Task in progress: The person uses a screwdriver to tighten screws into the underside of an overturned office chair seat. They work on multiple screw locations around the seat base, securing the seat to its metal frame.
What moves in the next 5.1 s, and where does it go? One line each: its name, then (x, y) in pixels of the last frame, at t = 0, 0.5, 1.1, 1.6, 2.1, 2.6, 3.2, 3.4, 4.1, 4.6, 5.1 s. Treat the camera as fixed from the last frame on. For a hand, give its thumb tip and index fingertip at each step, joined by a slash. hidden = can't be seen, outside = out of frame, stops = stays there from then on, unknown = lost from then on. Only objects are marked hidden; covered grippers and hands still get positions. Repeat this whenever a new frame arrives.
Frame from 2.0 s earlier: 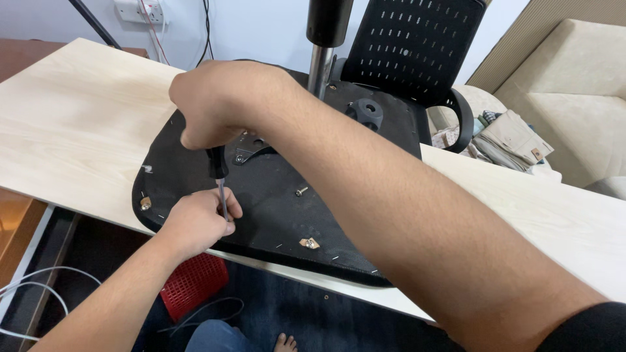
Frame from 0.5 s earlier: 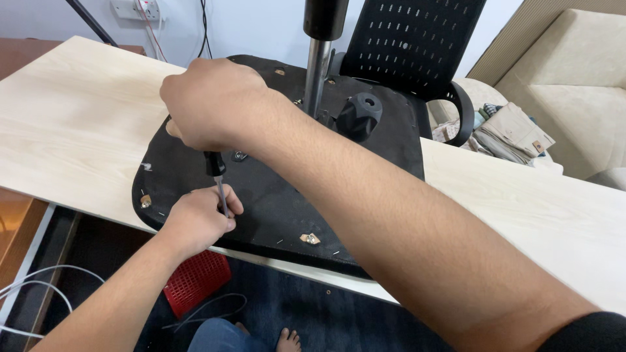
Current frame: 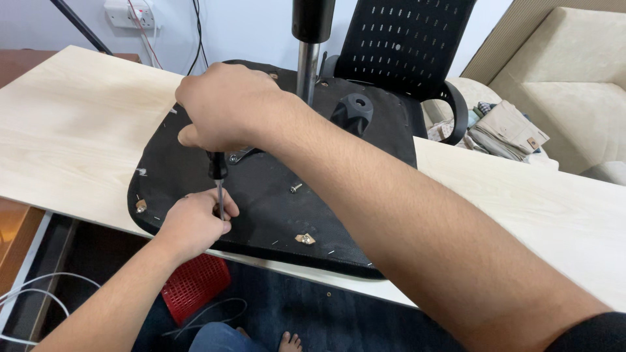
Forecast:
black-handled screwdriver: (216, 159) (212, 158) (204, 170) (205, 172) (212, 174) (208, 171) (199, 173) (197, 171) (203, 165) (211, 163) (219, 165)
left hand: (227, 223)/(231, 216) (247, 202)/(231, 189) (229, 183)/(210, 175) (213, 174)/(214, 163) (218, 176)/(221, 171) (216, 186)/(211, 170) (204, 178)/(205, 172) (202, 172)/(203, 156) (227, 180)/(211, 172) (224, 175)/(223, 168) (231, 175)/(233, 167)
right hand: (196, 134)/(211, 110) (188, 136)/(196, 113) (187, 152)/(191, 138) (209, 158)/(193, 144) (215, 170)/(202, 146) (188, 173)/(205, 144) (166, 167)/(160, 133) (174, 155)/(160, 137) (173, 142)/(201, 134) (192, 132)/(210, 126) (206, 145)/(221, 137)

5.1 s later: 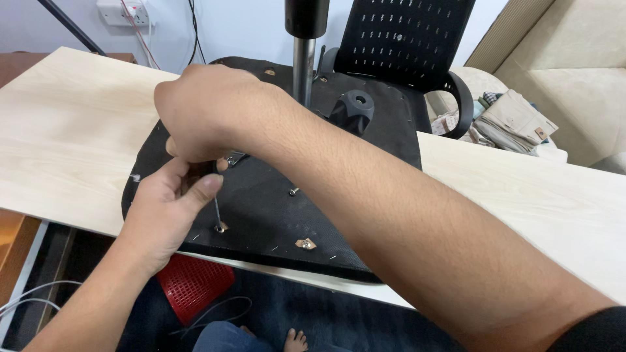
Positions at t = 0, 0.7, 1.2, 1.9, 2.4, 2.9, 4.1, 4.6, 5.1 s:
black-handled screwdriver: (207, 166) (216, 166) (214, 170) (198, 174) (200, 175) (202, 170) (198, 178) stops
left hand: (221, 177)/(223, 168) (231, 174)/(218, 168) (231, 178)/(217, 167) (210, 209)/(216, 205) (216, 214)/(220, 208) (223, 215)/(222, 211) (221, 212)/(217, 212) (218, 207)/(214, 206) (221, 208)/(219, 206)
right hand: (192, 146)/(209, 137) (196, 140)/(203, 115) (205, 158)/(218, 140) (206, 153)/(180, 137) (179, 140)/(168, 120) (161, 140)/(170, 113) unknown

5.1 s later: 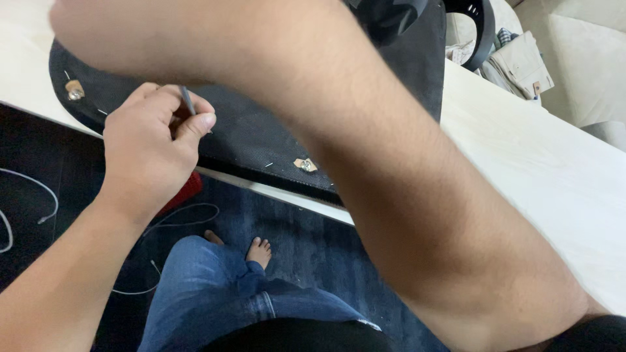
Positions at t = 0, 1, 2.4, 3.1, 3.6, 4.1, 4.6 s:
black-handled screwdriver: (174, 65) (197, 59) (178, 62) (168, 57) (182, 66) (183, 66) (194, 50)
left hand: (208, 118)/(204, 115) (240, 94)/(220, 90) (222, 124)/(222, 121) (225, 124)/(224, 117) (222, 132)/(220, 125) (214, 99)/(195, 91) (211, 85)/(184, 60)
right hand: (157, 1)/(182, 36) (182, 15)/(219, 8) outside outside (194, 2)/outside (164, 7)/outside outside

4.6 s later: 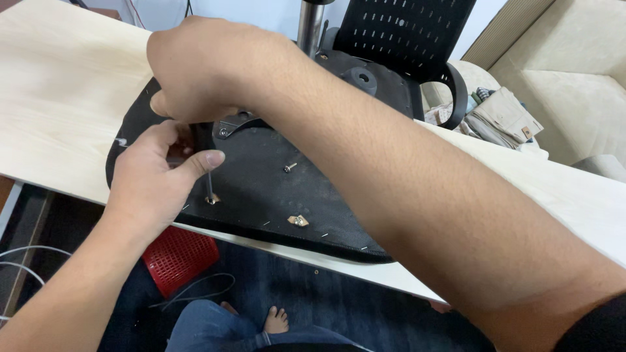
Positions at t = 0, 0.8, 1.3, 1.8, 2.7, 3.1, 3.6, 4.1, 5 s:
black-handled screwdriver: (202, 136) (195, 142) (191, 146) (191, 147) (206, 142) (206, 148) (204, 153) (202, 150) (204, 161)
silver screw: (211, 200) (213, 205) (214, 203) (214, 202) (218, 200) (219, 202) (222, 203) (220, 202) (223, 208)
left hand: (216, 158)/(197, 142) (205, 151)/(212, 145) (202, 154)/(205, 144) (205, 156)/(189, 151) (219, 147)/(217, 132) (216, 157)/(209, 145) (221, 159)/(210, 149) (221, 156)/(206, 146) (216, 165)/(213, 155)
right hand: (177, 99)/(200, 95) (200, 134)/(180, 110) (192, 135)/(167, 104) (173, 144)/(175, 105) (192, 127)/(209, 111) (213, 158)/(184, 111) (204, 152)/(178, 104) (180, 135)/(197, 126) (209, 160)/(174, 123)

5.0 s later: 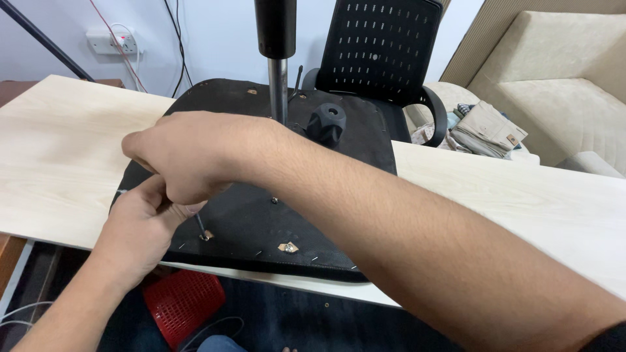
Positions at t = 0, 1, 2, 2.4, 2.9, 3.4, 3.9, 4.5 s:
black-handled screwdriver: (187, 196) (185, 191) (188, 190) (185, 190) (186, 189) (187, 184) (191, 181) (186, 183)
left hand: (200, 198)/(198, 189) (205, 193)/(191, 188) (195, 192)/(196, 175) (198, 193)/(196, 189) (200, 191)/(192, 179) (200, 182)/(197, 177) (206, 190)/(209, 184) (191, 190)/(191, 185)
right hand: (188, 194)/(156, 165) (175, 197)/(171, 160) (172, 181)/(165, 149) (177, 183)/(160, 152) (187, 185)/(160, 152) (186, 188)/(151, 136) (187, 168)/(189, 144) (196, 170)/(179, 150)

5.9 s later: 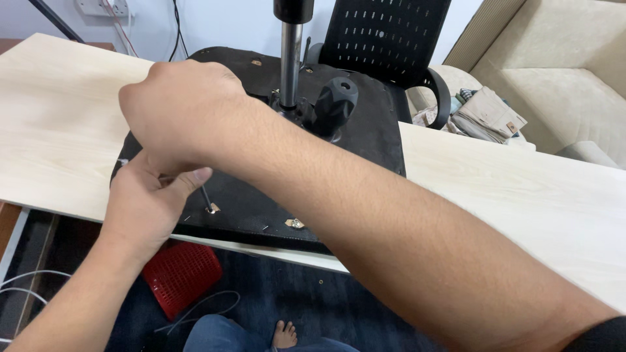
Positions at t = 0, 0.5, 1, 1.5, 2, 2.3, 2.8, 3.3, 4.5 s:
black-handled screwdriver: (192, 166) (191, 173) (197, 171) (185, 169) (184, 166) (188, 167) (183, 168) (174, 170) (349, 166)
left hand: (207, 170)/(203, 158) (203, 177)/(198, 170) (206, 181)/(196, 171) (196, 174)/(193, 171) (192, 166)/(195, 171) (199, 172)/(201, 159) (198, 184)/(199, 167) (187, 192)/(194, 184) (215, 207)/(212, 193)
right hand: (178, 165)/(173, 125) (185, 171)/(174, 138) (197, 168)/(165, 131) (179, 166)/(140, 133) (167, 155)/(148, 111) (158, 155)/(139, 108) (167, 177)/(128, 124) (139, 178)/(106, 134) (362, 99)/(367, 102)

